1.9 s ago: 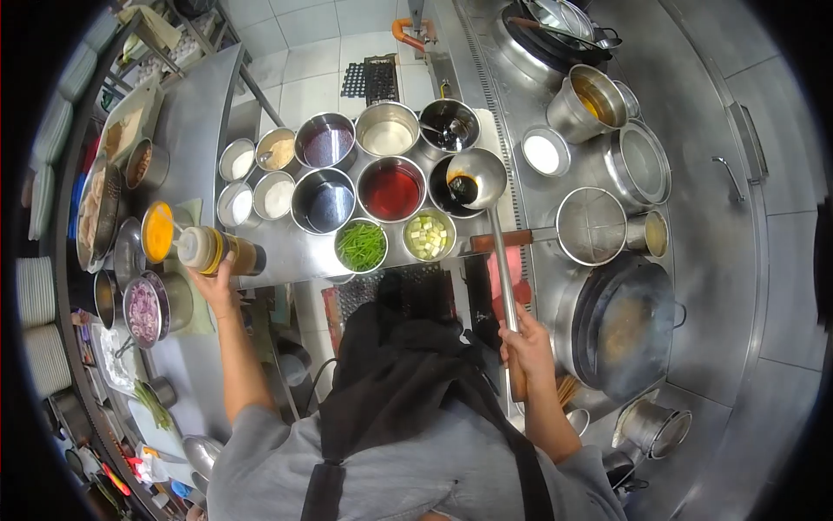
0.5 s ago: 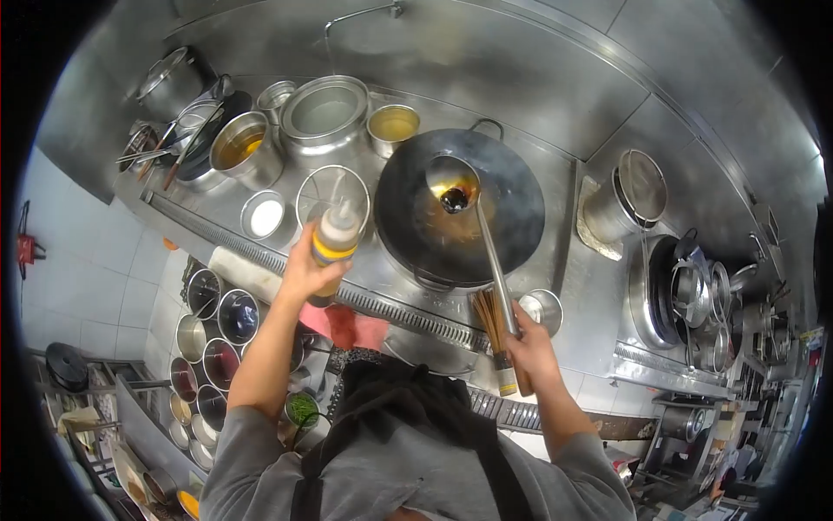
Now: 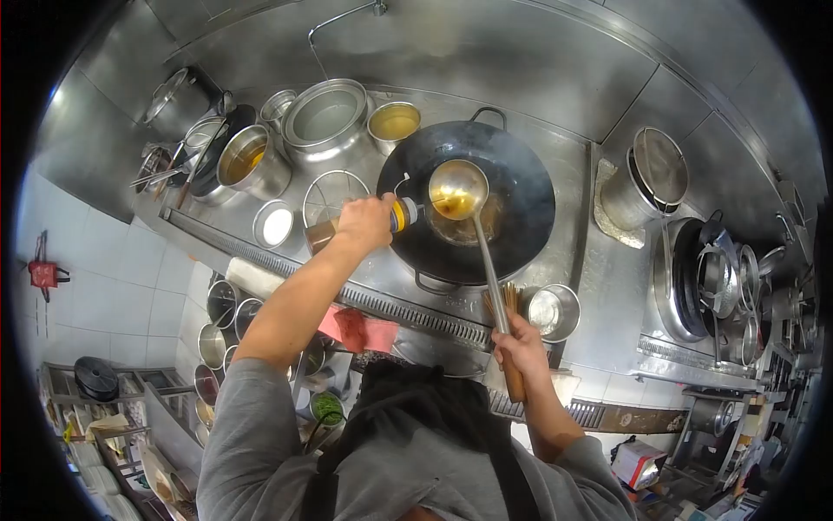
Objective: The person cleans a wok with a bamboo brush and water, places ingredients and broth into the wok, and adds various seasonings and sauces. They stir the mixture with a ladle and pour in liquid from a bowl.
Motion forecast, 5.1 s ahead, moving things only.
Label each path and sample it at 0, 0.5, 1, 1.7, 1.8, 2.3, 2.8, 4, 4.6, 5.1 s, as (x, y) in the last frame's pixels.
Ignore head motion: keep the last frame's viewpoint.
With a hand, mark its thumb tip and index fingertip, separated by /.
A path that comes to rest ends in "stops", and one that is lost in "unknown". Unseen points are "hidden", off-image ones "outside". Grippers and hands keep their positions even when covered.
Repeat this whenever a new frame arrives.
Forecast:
long steel ladle with wooden handle: (487, 257) (480, 257) (500, 242) (298, 271) (261, 305) (236, 418) (241, 414) (234, 419) (230, 416) (226, 416)
squeeze bottle with yellow band: (364, 223) (328, 217) (341, 258) (229, 451) (227, 471) (251, 484) stops
left hand: (386, 234)/(385, 205) (360, 210)/(361, 195) (350, 262)/(328, 230) (230, 448)/(212, 451) (226, 463)/(214, 474) (245, 477)/(243, 492) (266, 486)/(262, 498) (349, 476)/(350, 476) (340, 476)/(344, 477) (343, 476)/(343, 476)
right hand: (496, 336)/(498, 307) (491, 335)/(494, 307) (519, 329)/(525, 298) (360, 359)/(358, 329) (324, 377)/(318, 350) (267, 430)/(251, 415) (265, 427)/(256, 411) (262, 438)/(255, 418) stops

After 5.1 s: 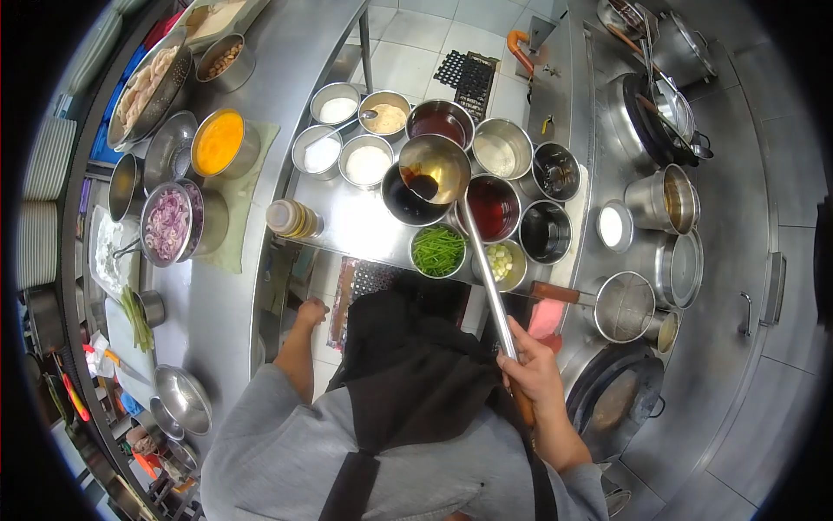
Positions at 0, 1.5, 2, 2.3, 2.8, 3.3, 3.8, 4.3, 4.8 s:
long steel ladle with wooden handle: (479, 253) (556, 311) (628, 459) (626, 465) (613, 460) (629, 443) (663, 361) (644, 268) (611, 238)
small metal sauce spoon: (543, 169) (543, 169) (543, 169) (543, 169) (543, 169) (543, 169) (550, 167) (549, 168) (595, 167)
left hand: (325, 310)/(323, 307) (353, 293)/(349, 292) (433, 311)/(434, 314) (437, 315)/(440, 313) (412, 308)/(409, 308) (545, 246)/(532, 244) (544, 157)/(536, 148) (529, 162)/(524, 169) (580, 166)/(578, 163)
right hand: (500, 360)/(507, 320) (559, 427)/(560, 383) (577, 503)/(595, 490) (578, 496)/(596, 491) (572, 474)/(580, 473) (589, 472)/(592, 468) (624, 419)/(627, 405) (626, 336)/(624, 319) (604, 301)/(601, 279)

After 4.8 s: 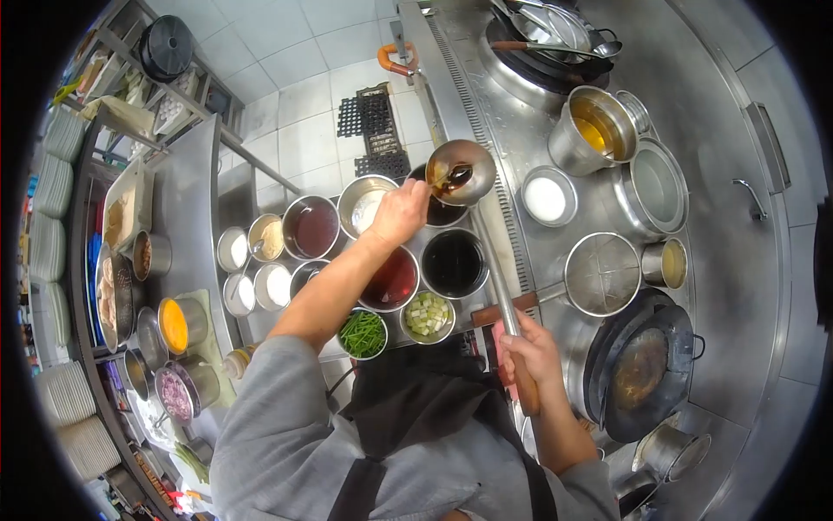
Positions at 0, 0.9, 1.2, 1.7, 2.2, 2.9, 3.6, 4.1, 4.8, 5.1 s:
long steel ladle with wooden handle: (491, 258) (518, 258) (504, 262) (522, 278) (656, 427) (650, 437) (638, 428) (636, 433) (637, 432) (642, 439)
small metal sauce spoon: (442, 185) (412, 198) (432, 172) (414, 175) (411, 197) (419, 198) stops
left hand: (428, 193)/(422, 192) (390, 198)/(384, 202) (405, 182)/(395, 183) (389, 182)/(382, 187) (393, 193)/(381, 203) (432, 393)/(430, 387) (486, 429)/(480, 425) (495, 450)/(490, 449) (491, 450)/(488, 448) (463, 412)/(461, 404)
right hand: (505, 339)/(502, 308) (521, 345)/(525, 313) (512, 348)/(512, 314) (528, 366)/(523, 336) (611, 467)/(631, 456) (615, 474)/(631, 461) (599, 463)/(618, 453) (599, 471)/(618, 461) (600, 468)/(617, 460) (609, 476)/(617, 463)

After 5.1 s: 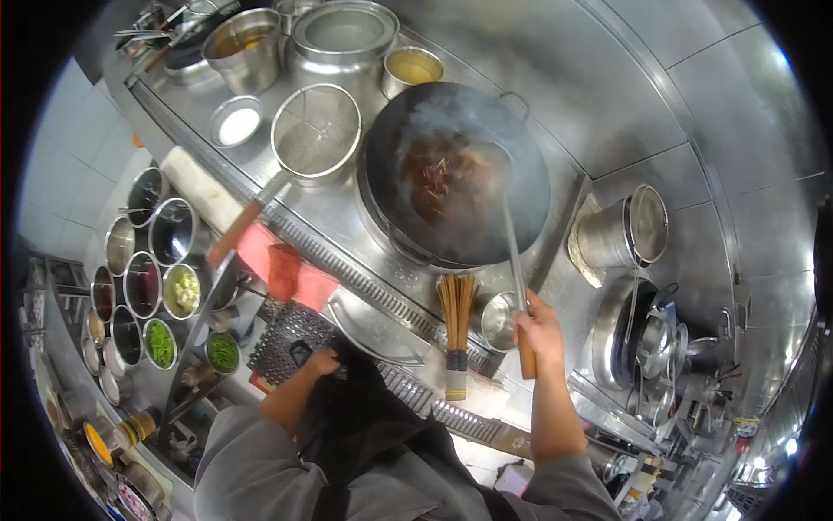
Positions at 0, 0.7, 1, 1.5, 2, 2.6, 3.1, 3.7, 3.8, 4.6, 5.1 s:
long steel ladle with wooden handle: (512, 234) (525, 224) (532, 222) (343, 189) (157, 336) (162, 340) (158, 345) (158, 343) (156, 346) (141, 356) (455, 249)
left hand: (339, 364)/(334, 359) (262, 394)/(259, 390) (245, 376)/(238, 377) (239, 425)/(239, 426) (243, 454)/(244, 453) (253, 457)/(256, 460) (248, 453)/(251, 451) (248, 456)/(250, 452) (247, 454)/(251, 455) (242, 445)/(242, 446) (224, 395)/(224, 395)
right hand: (512, 311)/(514, 288) (526, 331)/(539, 298) (513, 323)/(532, 296) (331, 405)/(333, 347) (175, 408)/(156, 377) (176, 412)/(161, 382) (170, 422)/(156, 390) (168, 415)/(154, 385) (168, 418)/(155, 388) (171, 441)/(163, 398) (434, 379)/(455, 332)

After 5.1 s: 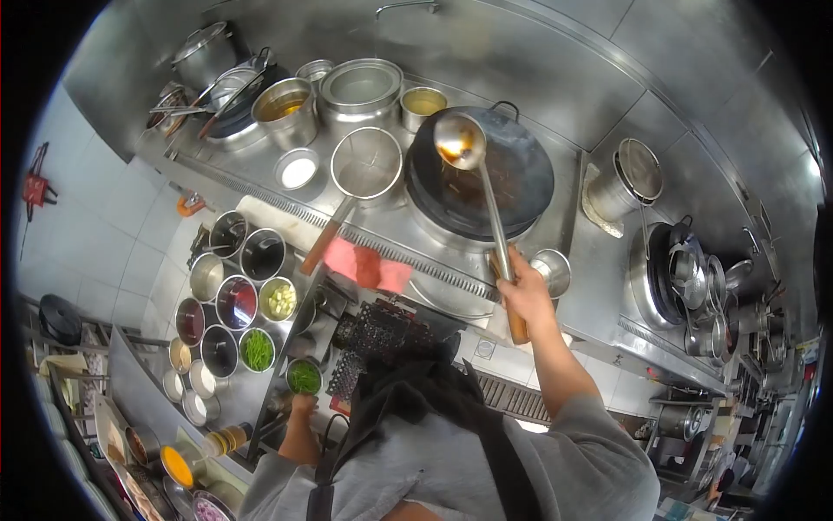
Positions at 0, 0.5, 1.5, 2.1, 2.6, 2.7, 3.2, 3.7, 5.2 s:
long steel ladle with wooden handle: (492, 208) (508, 209) (506, 191) (504, 189) (509, 200) stops
handful of chopped pale green scallion pieces: hidden hidden (285, 298) (286, 301) (335, 222) (396, 185) (487, 186) stops
handful of golden fried garlic cloves: hidden hidden hidden hidden hidden hidden hidden (127, 445) (145, 442)
left hand: (316, 398)/(316, 399) (359, 364)/(359, 364) (292, 298)/(281, 287) (281, 296)/(281, 292) (338, 194)/(343, 195) (407, 158)/(408, 160) (394, 192)/(386, 156) (132, 416)/(129, 417) (134, 445)/(134, 443)
right hand: (501, 282)/(506, 249) (534, 247)/(534, 230) (530, 244)/(536, 225) (509, 248)/(515, 230) (556, 254)/(560, 238) (554, 256)/(559, 241) (456, 282)/(450, 270) (270, 305)/(269, 293) (283, 285)/(281, 273)

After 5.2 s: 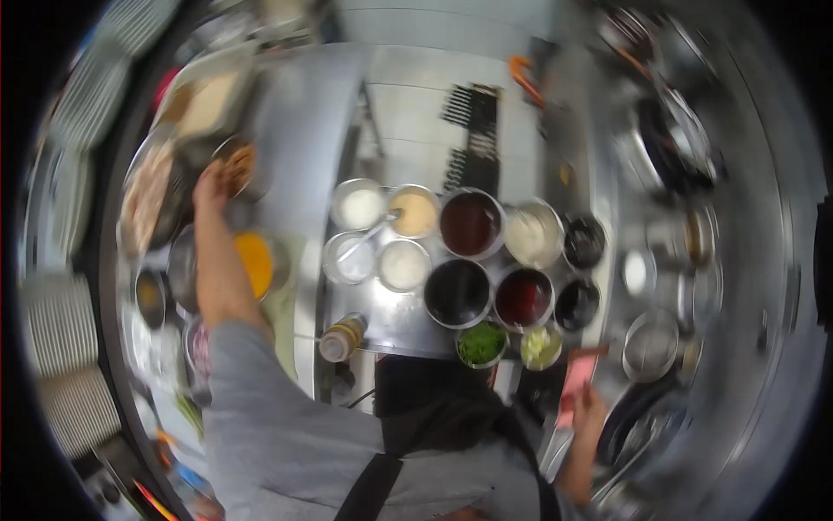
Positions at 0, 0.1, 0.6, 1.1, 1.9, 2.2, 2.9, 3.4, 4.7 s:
long steel ladle with wooden handle: (631, 460) (631, 460) (631, 460) (631, 460) (631, 460) (631, 460) (630, 470) (628, 460) (610, 461)
handful of golden fried garlic cloves: (234, 169) (231, 167) (452, 156) (664, 458) hidden hidden hidden hidden hidden
small dark red cloth: (576, 397) (576, 397) (576, 397) (576, 397) (576, 397) (576, 397) (576, 397) (580, 402) (618, 443)
left hand: (218, 161)/(221, 157) (217, 159)/(226, 158) (462, 164)/(463, 140) (660, 438)/(665, 440) (698, 289)/(698, 282) (726, 316)/(723, 312) (627, 382)/(626, 367) (582, 411)/(592, 394) (620, 448)/(622, 442)
right hand: (578, 393)/(586, 381) (573, 402)/(582, 393) (576, 459)/(585, 451) (557, 515)/(563, 512) (522, 507)/(520, 505) (544, 504)/(540, 503) (602, 495)/(609, 493) (601, 492)/(611, 487) (521, 466)/(518, 464)

